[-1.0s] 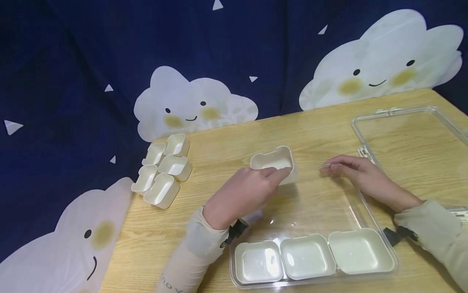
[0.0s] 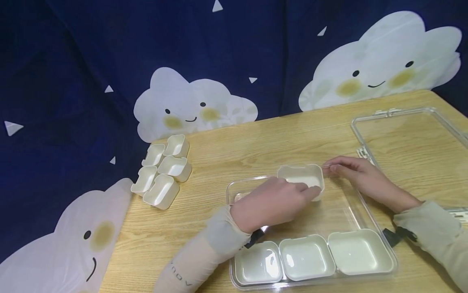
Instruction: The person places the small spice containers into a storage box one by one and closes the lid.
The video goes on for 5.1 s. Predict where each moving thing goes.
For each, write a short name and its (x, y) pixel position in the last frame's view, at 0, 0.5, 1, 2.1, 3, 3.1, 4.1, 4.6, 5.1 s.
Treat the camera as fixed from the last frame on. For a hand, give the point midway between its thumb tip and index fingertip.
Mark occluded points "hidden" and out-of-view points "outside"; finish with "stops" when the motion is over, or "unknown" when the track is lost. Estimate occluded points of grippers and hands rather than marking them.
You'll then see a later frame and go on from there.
small white spice container: (301, 179) (312, 185) (322, 187) (339, 194) (345, 203) (345, 203) (349, 211) stops
left hand: (303, 195) (313, 200) (325, 203) (343, 211) (357, 225) (358, 225) (362, 237) (355, 235) (354, 236)

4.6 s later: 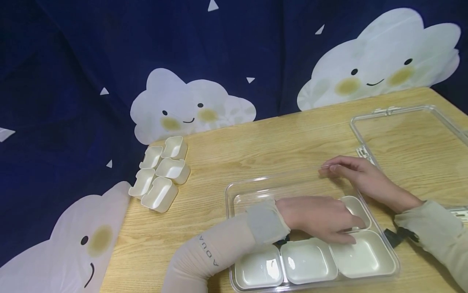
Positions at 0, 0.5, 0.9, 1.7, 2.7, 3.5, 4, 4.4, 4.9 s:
left hand: (356, 236) (355, 237) (354, 235) (347, 233) (337, 213) (301, 183) (271, 178) (253, 177) (236, 179)

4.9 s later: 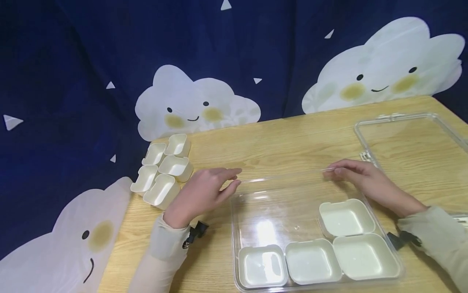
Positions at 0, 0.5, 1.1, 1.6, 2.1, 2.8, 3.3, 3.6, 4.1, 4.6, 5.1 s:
small white spice container: (161, 191) (161, 191) (161, 191) (161, 191) (161, 191) (161, 191) (165, 199) stops
left hand: (242, 178) (224, 175) (199, 171) (190, 177) (183, 183) (177, 191) stops

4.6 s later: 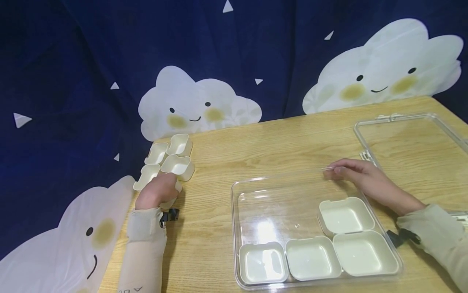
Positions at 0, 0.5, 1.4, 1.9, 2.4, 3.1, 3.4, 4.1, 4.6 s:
small white spice container: (168, 195) (169, 195) (171, 195) (175, 193) (183, 190) (196, 185) (201, 184) (216, 177) (229, 172)
left hand: (176, 192) (177, 191) (177, 193) (179, 195) (189, 198) (198, 192) (202, 189) (216, 183) (230, 180)

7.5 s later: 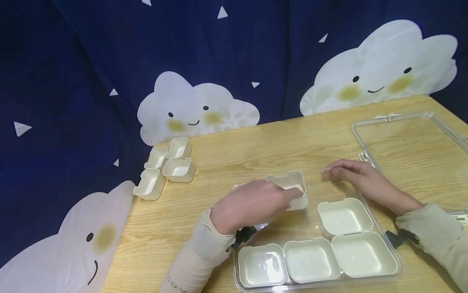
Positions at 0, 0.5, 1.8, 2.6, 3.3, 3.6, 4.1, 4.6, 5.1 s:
small white spice container: (287, 189) (295, 193) (303, 214) (305, 219) stops
left hand: (292, 204) (295, 206) (309, 231) (311, 242) (311, 243) stops

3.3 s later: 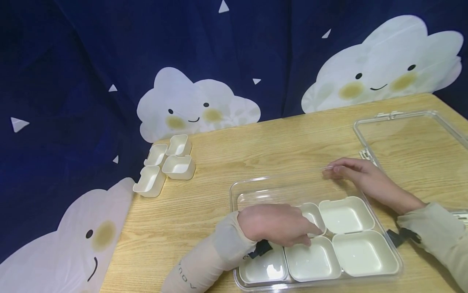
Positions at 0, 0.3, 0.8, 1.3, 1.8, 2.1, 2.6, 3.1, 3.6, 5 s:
left hand: (312, 242) (311, 242) (310, 243) (310, 243) (309, 243) (309, 244) (307, 243) (308, 238) (305, 223) (252, 178)

